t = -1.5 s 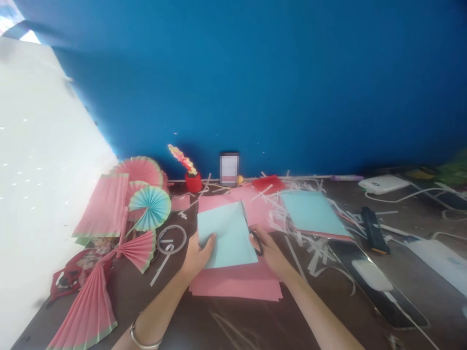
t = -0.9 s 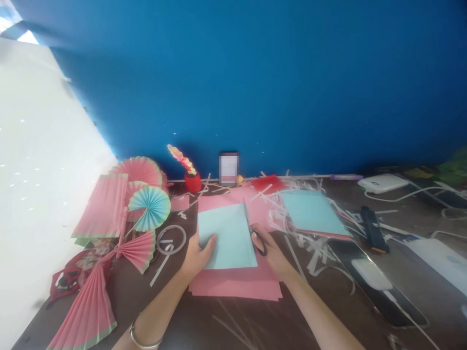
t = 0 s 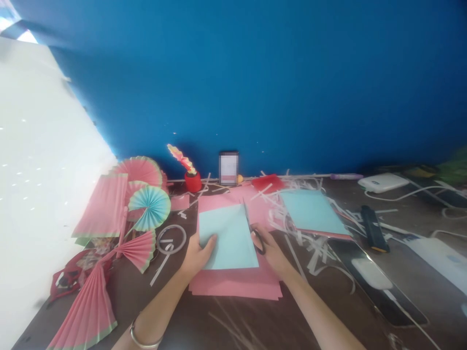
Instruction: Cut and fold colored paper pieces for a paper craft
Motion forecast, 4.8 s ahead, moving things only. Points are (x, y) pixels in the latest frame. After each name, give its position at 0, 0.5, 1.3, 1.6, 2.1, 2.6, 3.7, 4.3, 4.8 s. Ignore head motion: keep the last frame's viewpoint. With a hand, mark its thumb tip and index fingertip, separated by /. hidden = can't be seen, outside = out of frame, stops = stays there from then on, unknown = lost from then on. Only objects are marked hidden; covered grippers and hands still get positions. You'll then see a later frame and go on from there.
light blue paper sheet: (228, 238) (227, 238) (226, 237) (218, 227) (203, 217) (207, 219) stops
black-handled scissors: (253, 232) (251, 231) (252, 229) (260, 224) (246, 243) stops
left hand: (214, 235)/(216, 232) (215, 235)/(216, 233) (215, 234)/(215, 229) (207, 228)/(205, 223) (194, 223)/(191, 218) (197, 224)/(195, 222) (196, 223)/(193, 220) stops
right hand: (251, 230)/(247, 235) (250, 231)/(248, 236) (250, 230)/(250, 232) (259, 223)/(256, 231) (247, 238)/(243, 246) stops

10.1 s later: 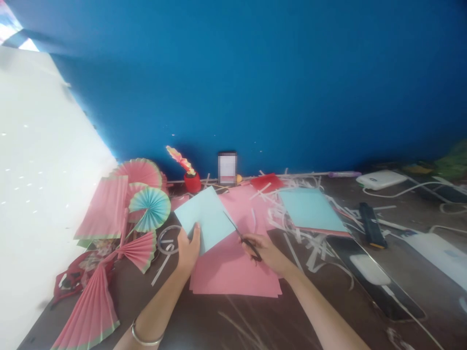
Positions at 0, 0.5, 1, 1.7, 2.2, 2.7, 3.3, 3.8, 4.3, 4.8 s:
light blue paper sheet: (206, 220) (208, 222) (210, 222) (212, 225) (215, 227) (215, 227) (218, 229) (220, 231) (221, 232) (225, 235)
left hand: (198, 224)/(195, 222) (199, 225)/(197, 222) (201, 225)/(198, 222) (204, 227)/(200, 222) (205, 228)/(199, 220) (205, 228)/(201, 221) (207, 229)/(203, 222) (210, 231)/(207, 224) (212, 232)/(209, 226) (214, 234)/(211, 226)
right hand: (242, 241)/(241, 245) (242, 242)/(246, 248) (242, 240)/(244, 247) (242, 242)/(247, 248) (243, 243)/(248, 248) (243, 242)/(248, 246) (243, 238)/(251, 245) (243, 237)/(245, 243) stops

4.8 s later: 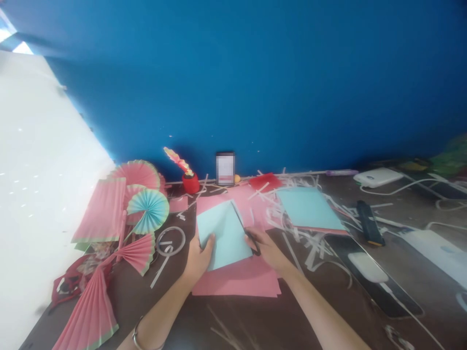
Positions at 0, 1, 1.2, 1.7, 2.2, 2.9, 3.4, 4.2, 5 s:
light blue paper sheet: (223, 235) (227, 240) (229, 242) (230, 244) (230, 245) (232, 246) (230, 246) (214, 233) (224, 242)
black-handled scissors: (247, 234) (252, 231) (253, 231) (257, 231) (255, 230) (254, 230) (256, 230) (250, 233) (248, 232)
left hand: (212, 235)/(209, 227) (217, 238)/(218, 237) (218, 239)/(219, 236) (219, 240)/(219, 236) (219, 241)/(219, 238) (220, 242)/(220, 239) (220, 242)/(220, 238) (202, 228)/(204, 229) (211, 235)/(211, 244)
right hand: (243, 235)/(244, 242) (252, 230)/(243, 230) unknown

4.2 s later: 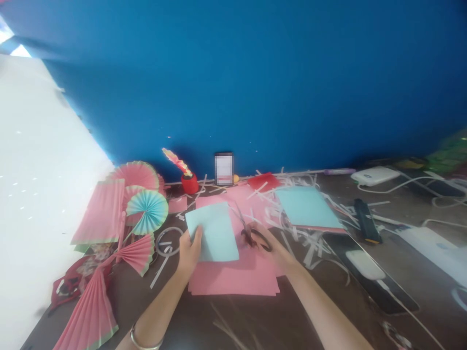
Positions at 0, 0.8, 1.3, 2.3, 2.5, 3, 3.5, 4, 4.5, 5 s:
light blue paper sheet: (213, 232) (223, 242) (221, 243) (225, 245) stops
left hand: (201, 228)/(203, 229) (210, 235)/(210, 243) (210, 235)/(211, 243) (211, 236)/(211, 246) (211, 236)/(213, 244) stops
right hand: (253, 231)/(248, 232) (245, 230)/(248, 239) (245, 230)/(247, 237) (242, 235)/(245, 237) (242, 236)/(245, 237) (243, 232)/(240, 231) stops

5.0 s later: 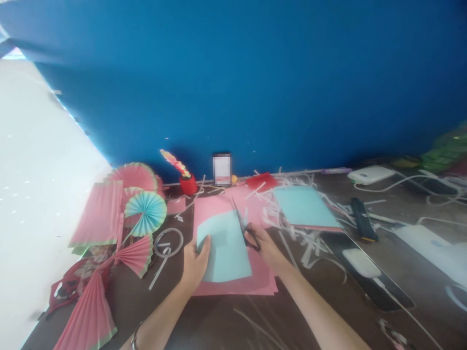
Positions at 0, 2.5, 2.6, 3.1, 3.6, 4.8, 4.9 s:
light blue paper sheet: (224, 247) (172, 222) stops
black-handled scissors: (245, 231) hidden hidden (288, 248) stops
light blue paper strip: hidden hidden (226, 211) (219, 230) stops
right hand: (243, 232)/(245, 237) (283, 251)/(278, 249) (268, 249)/(262, 242) (243, 254)/(235, 251) (251, 251)/(242, 249) (258, 250)/(249, 240) (258, 249)/(250, 239)

